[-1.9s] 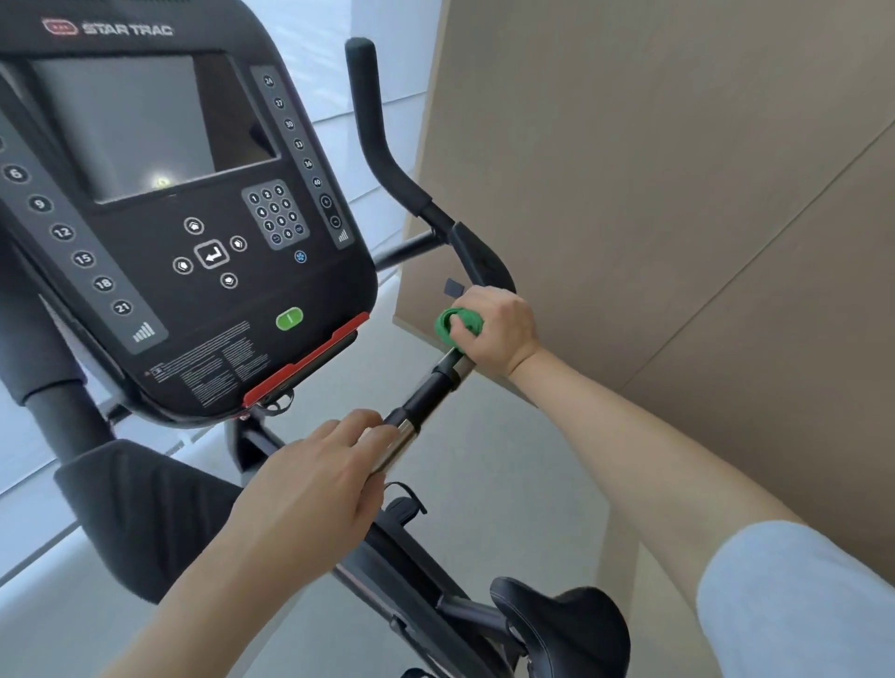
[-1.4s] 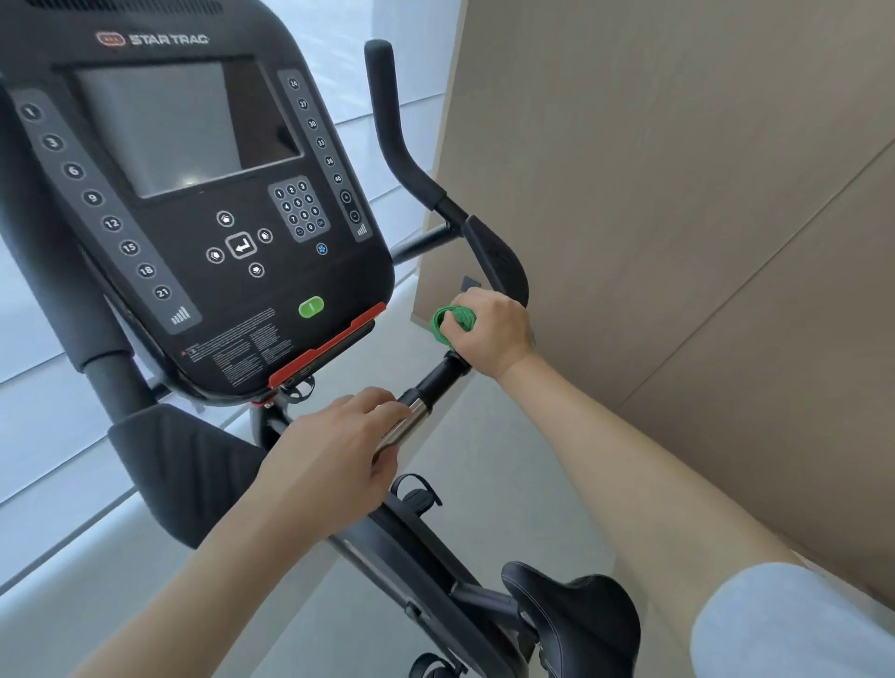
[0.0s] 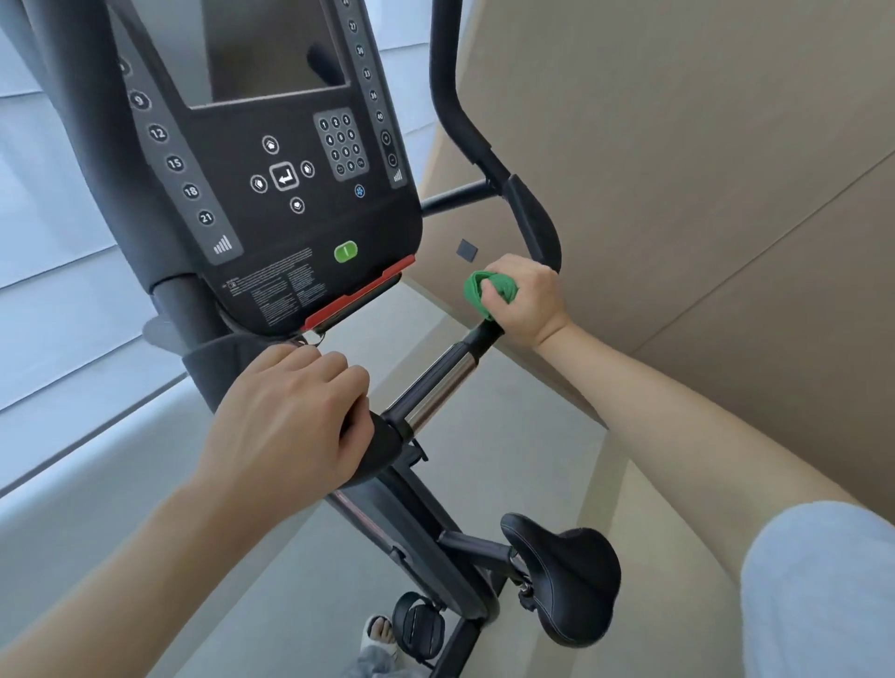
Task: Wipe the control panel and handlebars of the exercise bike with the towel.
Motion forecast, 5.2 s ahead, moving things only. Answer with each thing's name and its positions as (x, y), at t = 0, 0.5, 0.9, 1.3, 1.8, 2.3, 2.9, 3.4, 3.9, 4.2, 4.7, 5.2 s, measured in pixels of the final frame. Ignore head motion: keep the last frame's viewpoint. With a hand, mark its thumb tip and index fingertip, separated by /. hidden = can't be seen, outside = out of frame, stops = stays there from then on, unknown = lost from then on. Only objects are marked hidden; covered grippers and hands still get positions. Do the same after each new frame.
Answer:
green towel: (488, 289) (505, 267) (450, 309) (384, 378) (266, 299) (153, 278) (296, 400) (198, 329) (62, 243) (131, 370) (229, 495) (390, 587)
left hand: (350, 382)/(333, 406) (351, 385)/(339, 407) (355, 393)/(343, 413) (323, 417)/(341, 405) (261, 500)/(313, 446) (222, 544)/(281, 513) (202, 501)/(246, 455) (206, 538)/(244, 446) (106, 546)/(118, 455) (96, 545)/(113, 476) (124, 564)/(152, 502) outside/(241, 617)
right hand: (487, 278)/(489, 281) (503, 260)/(507, 268) (448, 300)/(470, 324) (368, 368)/(388, 390) (269, 273)/(267, 305) (132, 297)/(166, 244) (276, 421)/(283, 370) (188, 360)/(185, 285) (70, 263)/(55, 207) (126, 388)/(124, 357) (218, 505)/(208, 472) (382, 599)/(377, 563)

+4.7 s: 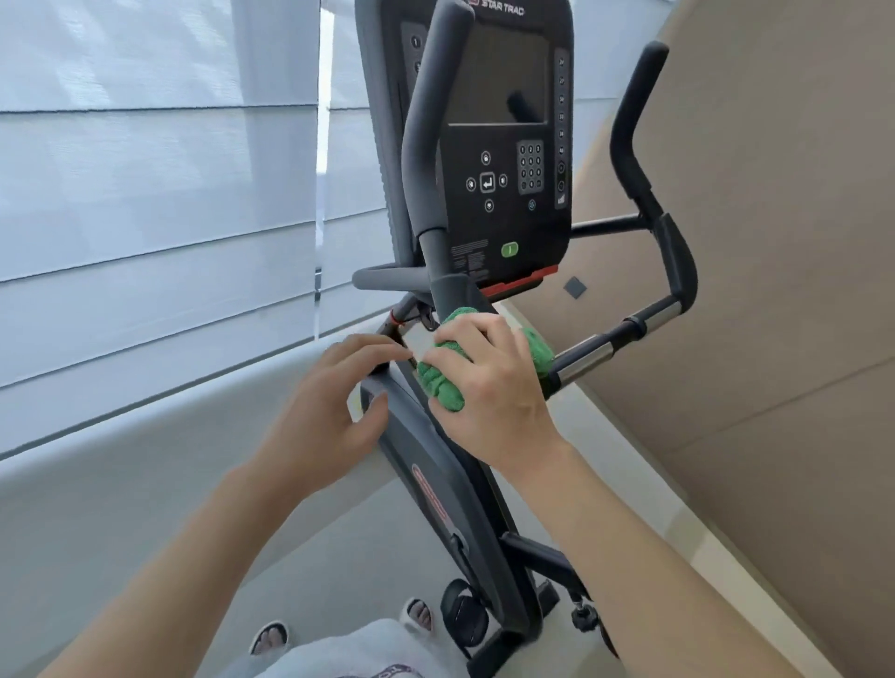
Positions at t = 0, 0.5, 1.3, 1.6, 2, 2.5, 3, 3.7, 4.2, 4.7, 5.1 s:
green towel: (445, 377) (518, 499) outside outside outside outside outside outside outside outside outside
left hand: (378, 399)/(411, 360) (409, 490)/(443, 456) outside outside outside outside outside outside outside outside outside
right hand: (438, 381)/(434, 359) (509, 508)/(511, 478) outside outside outside outside outside outside outside outside outside

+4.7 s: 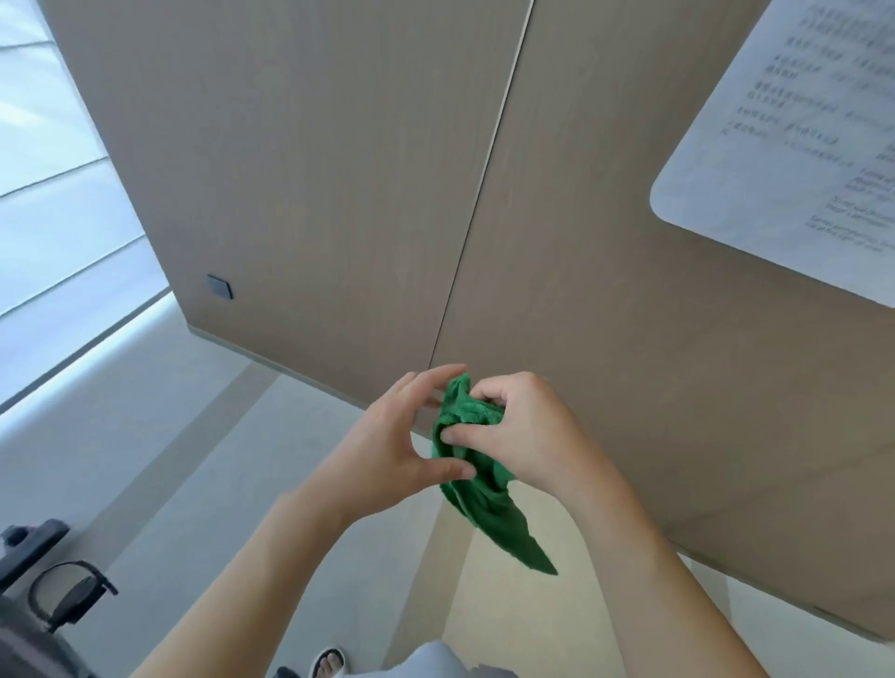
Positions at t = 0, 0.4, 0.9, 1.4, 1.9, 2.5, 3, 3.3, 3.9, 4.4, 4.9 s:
green towel: (480, 468) (393, 386) (402, 299) (320, 262) (121, 241) outside outside outside outside outside outside
left hand: (474, 467)/(466, 369) (374, 374)/(389, 359) (375, 288)/(378, 283) (284, 245)/(295, 236) (44, 234)/(55, 225) outside outside outside outside outside outside
right hand: (446, 438)/(466, 427) (411, 365)/(402, 366) (392, 279)/(396, 277) (325, 230)/(317, 231) (108, 183)/(97, 180) outside outside outside outside outside outside

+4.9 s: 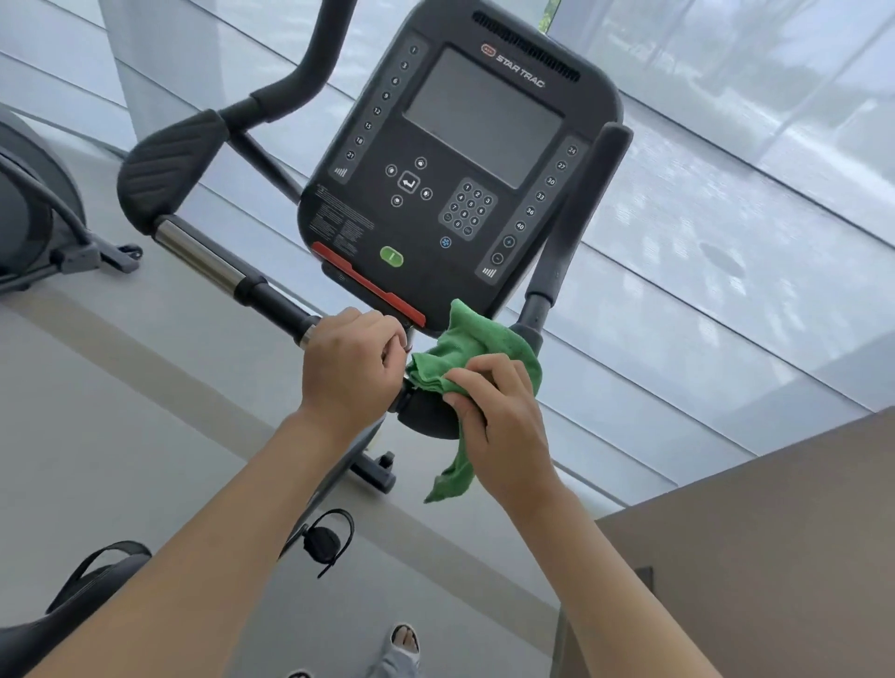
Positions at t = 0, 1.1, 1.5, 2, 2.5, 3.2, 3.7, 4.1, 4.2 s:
green towel: (468, 356) (458, 400) (459, 412) (454, 391) (426, 406) (411, 389) (441, 368) (449, 349) (452, 360)
left hand: (385, 338)/(393, 349) (383, 337)/(394, 349) (383, 338)/(395, 351) (378, 349)/(385, 360) (369, 387)/(369, 347) (351, 386)/(370, 348) stops
right hand: (461, 389)/(457, 378) (475, 356)/(484, 339) (469, 394)/(479, 378) (480, 324)/(495, 329) (454, 346)/(464, 346) (400, 445)/(419, 381) (465, 356)/(463, 330) (481, 392)/(456, 360) (491, 423)/(457, 384)

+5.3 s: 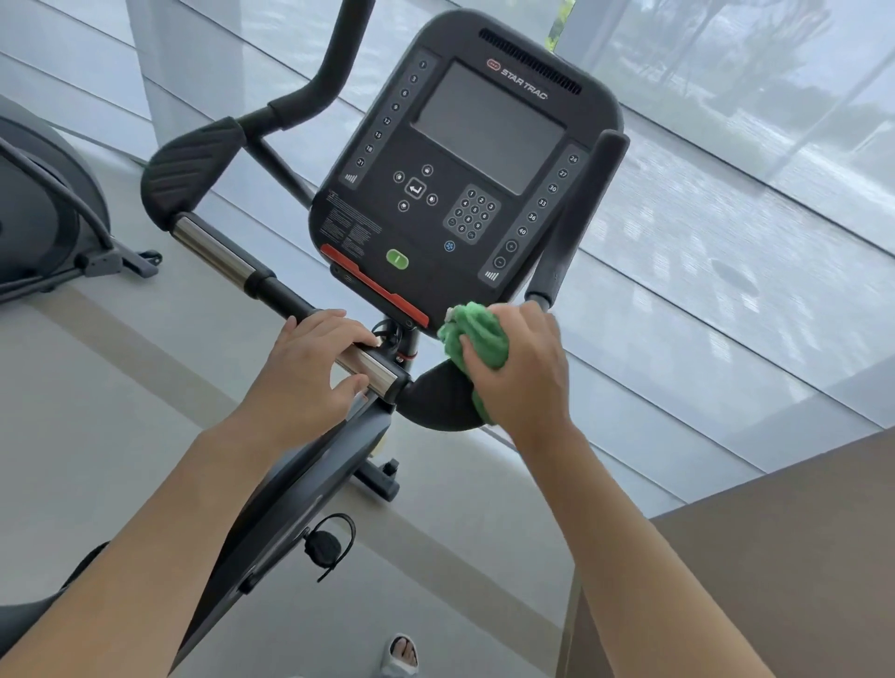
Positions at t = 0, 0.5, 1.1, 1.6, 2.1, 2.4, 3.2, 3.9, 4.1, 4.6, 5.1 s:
green towel: (475, 340) (477, 367) (562, 304) (692, 167) (596, 143) (609, 151) (599, 149) (596, 146) (569, 138) (585, 167) (557, 245)
left hand: (362, 382)/(374, 345) (388, 386)/(375, 349) (479, 326)/(496, 309) (555, 240)/(566, 227) (532, 258)/(542, 245) (523, 288)/(536, 277) (513, 304)/(518, 295) (516, 305)/(521, 305) (515, 305)/(521, 306) (509, 307)/(514, 302) (508, 305)/(514, 302)
right hand: (469, 340)/(486, 328) (475, 406)/(476, 380) (566, 313)/(572, 286) (700, 170)/(719, 143) (561, 178)/(580, 126) (597, 149)/(593, 127) (588, 149)/(592, 121) (586, 148)/(587, 129) (567, 154)/(577, 137) (556, 206)/(563, 190) (537, 276)/(535, 260)

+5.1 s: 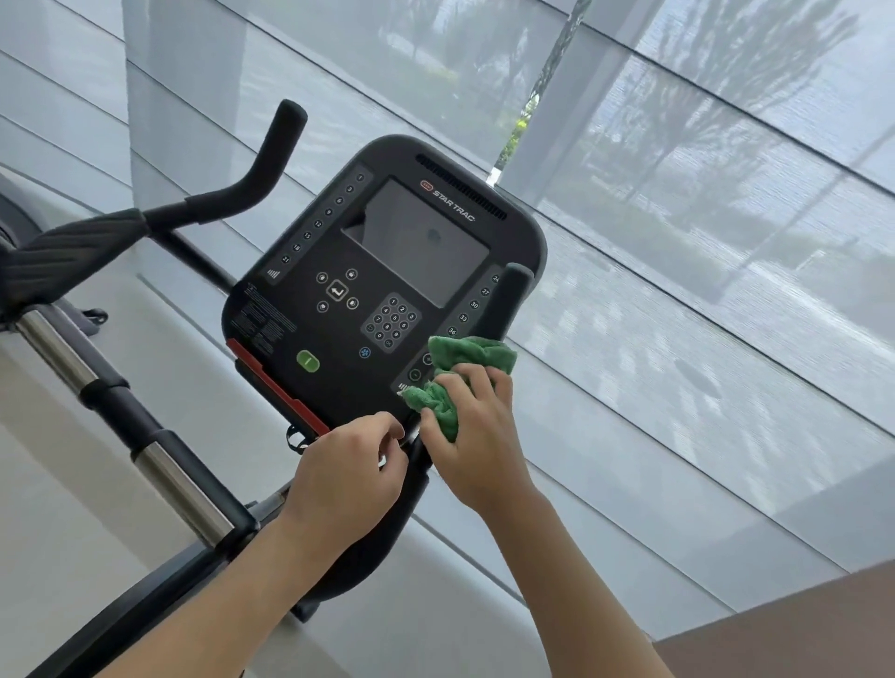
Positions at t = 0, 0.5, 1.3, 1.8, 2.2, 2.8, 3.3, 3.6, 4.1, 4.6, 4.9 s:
green towel: (456, 373) (480, 425) (448, 496) (448, 394) (450, 472) (548, 304) (511, 283) (485, 359) (459, 413) (515, 326) (484, 369)
left hand: (394, 438)/(402, 434) (386, 437)/(391, 450) (399, 425)/(401, 419) (401, 427)/(403, 417) (400, 430)/(403, 415) (451, 395)/(456, 367) (439, 394)/(441, 344) (437, 396)/(443, 350) (424, 398)/(441, 355) (433, 400)/(449, 366) (438, 401)/(453, 372)
right hand: (429, 407)/(435, 385) (485, 424)/(479, 408) (436, 485)/(434, 472) (421, 414)/(429, 395) (432, 476)/(432, 454) (540, 314)/(562, 279) (505, 286)/(526, 263) (486, 354)/(494, 333) (467, 402)/(462, 401) (510, 307)/(519, 287) (479, 361)/(488, 345)

